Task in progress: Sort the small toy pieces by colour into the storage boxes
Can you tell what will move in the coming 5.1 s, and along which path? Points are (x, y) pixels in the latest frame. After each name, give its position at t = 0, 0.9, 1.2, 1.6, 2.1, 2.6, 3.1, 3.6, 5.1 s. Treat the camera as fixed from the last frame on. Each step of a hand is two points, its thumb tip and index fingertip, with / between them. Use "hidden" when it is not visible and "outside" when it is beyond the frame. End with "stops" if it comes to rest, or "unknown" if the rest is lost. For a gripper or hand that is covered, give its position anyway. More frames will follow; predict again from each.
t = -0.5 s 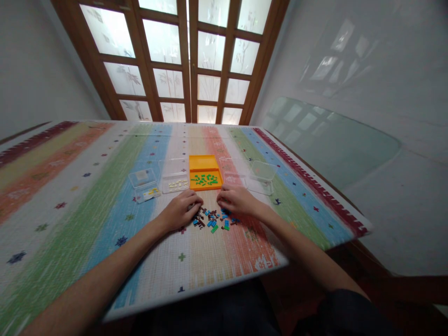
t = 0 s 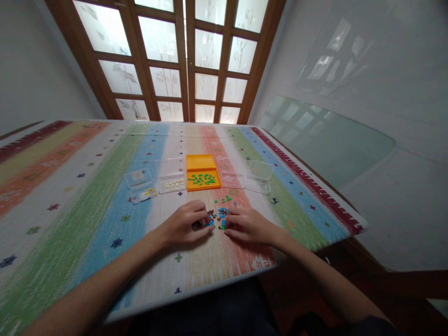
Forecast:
long green toy piece: (211, 228) (200, 205) (197, 199) stops
small green toy piece: (223, 225) (216, 200) stops
left hand: (212, 225)/(206, 228) (204, 211)/(204, 216) (195, 199)/(194, 203) (194, 199)/(194, 203) (192, 198)/(194, 200) (191, 216)/(196, 217) (193, 213)/(203, 212) (192, 217)/(206, 209) (191, 226)/(209, 208)
right hand: (227, 232)/(227, 231) (218, 199)/(218, 200) (219, 198)/(217, 200) (238, 206)/(234, 208) (242, 213)/(236, 209) (238, 213)/(231, 213) (228, 215)/(223, 214) (229, 213)/(222, 212) (229, 222)/(213, 212)

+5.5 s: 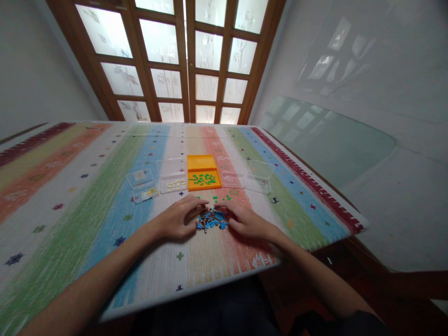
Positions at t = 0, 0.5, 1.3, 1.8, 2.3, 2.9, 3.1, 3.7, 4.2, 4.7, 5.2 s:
left hand: (195, 223)/(211, 205) (198, 222)/(212, 207) (196, 223)/(212, 206) (199, 219)/(213, 206) (196, 213)/(208, 204) (192, 202)/(196, 199) (194, 203)/(199, 200) (193, 203)/(193, 206) stops
right hand: (230, 221)/(213, 209) (230, 221)/(214, 212) (237, 222)/(223, 216) (230, 222)/(221, 217) (232, 209)/(225, 206) (233, 202)/(227, 197) (233, 202)/(226, 198) (232, 202)/(226, 200) (231, 201)/(227, 200) (230, 197)/(226, 197) (230, 202)/(224, 200)

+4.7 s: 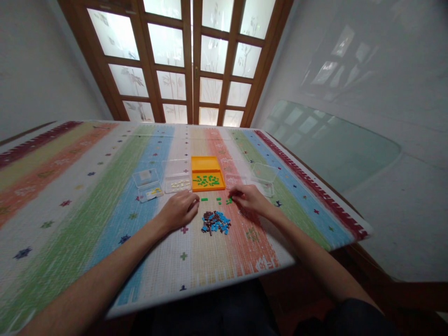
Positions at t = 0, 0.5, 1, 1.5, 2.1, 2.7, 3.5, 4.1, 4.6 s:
small green toy piece: (230, 200) (230, 200) (231, 199) (230, 200) (230, 199) (231, 199) (217, 182) (197, 184) (197, 184)
right hand: (233, 199)/(229, 198) (233, 204)/(227, 202) (232, 203)/(227, 204) (232, 203)/(227, 204) (232, 203)/(230, 204) (230, 203)/(229, 206) (216, 186)/(216, 188) (195, 187)/(194, 188) (197, 186)/(196, 188)

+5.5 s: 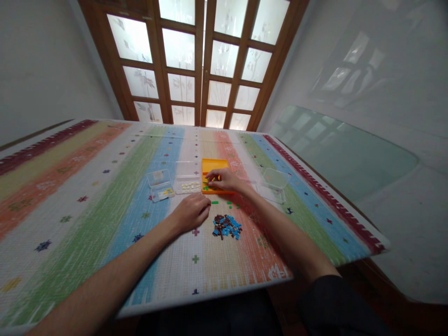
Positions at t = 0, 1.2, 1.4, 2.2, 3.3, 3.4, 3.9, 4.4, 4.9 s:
small green toy piece: (230, 206) (230, 205) (230, 205) hidden (229, 184) hidden hidden hidden hidden
small green toy piece: (230, 203) (229, 202) (229, 201) (228, 198) (228, 183) hidden hidden hidden hidden
right hand: (209, 184)/(205, 181) (233, 207)/(227, 209) (232, 208)/(226, 210) (231, 201)/(226, 204) (230, 186)/(226, 186) (230, 186)/(226, 185) (235, 189)/(231, 189) (240, 208)/(235, 211) (241, 208)/(237, 209)

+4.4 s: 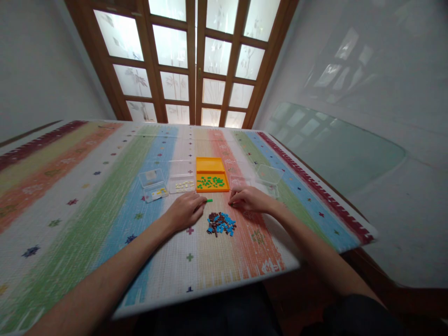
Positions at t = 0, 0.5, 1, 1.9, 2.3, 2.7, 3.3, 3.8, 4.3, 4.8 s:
long green toy piece: (209, 200) (209, 200) (209, 200) (209, 200) (209, 200) (212, 199) (223, 181) (222, 184) (221, 184) hidden
small green toy piece: (231, 203) (232, 203) (231, 203) (221, 185) (221, 184) hidden hidden hidden hidden hidden
right hand: (235, 205)/(229, 208) (236, 205)/(232, 206) (233, 206)/(233, 207) (222, 187)/(221, 188) (224, 185)/(220, 185) (217, 199)/(214, 199) (223, 184)/(221, 183) (224, 186)/(220, 186) (226, 185)/(219, 185) (226, 190)/(223, 188)

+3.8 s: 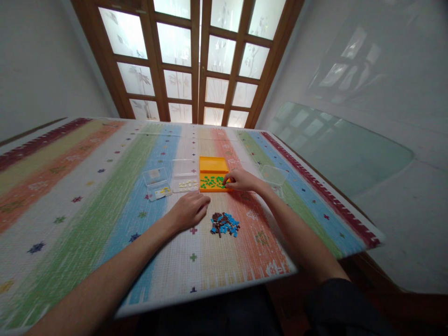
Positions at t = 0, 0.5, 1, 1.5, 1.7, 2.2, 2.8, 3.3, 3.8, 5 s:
left hand: (206, 205)/(209, 207) (207, 205)/(209, 206) (206, 205)/(208, 206) (206, 205)/(209, 206) (206, 204)/(208, 204) (205, 204)/(208, 204) (205, 204)/(209, 204) (211, 201)/(214, 185) (217, 201)/(209, 172) (213, 202)/(203, 169)
right hand: (228, 186)/(223, 186) (229, 185)/(222, 185) (229, 190)/(226, 188) (235, 190)/(230, 191) (231, 190)/(231, 192) (235, 189)/(235, 184) (248, 193)/(246, 195) (242, 196)/(235, 195) (233, 205)/(225, 201) (231, 206)/(235, 178)

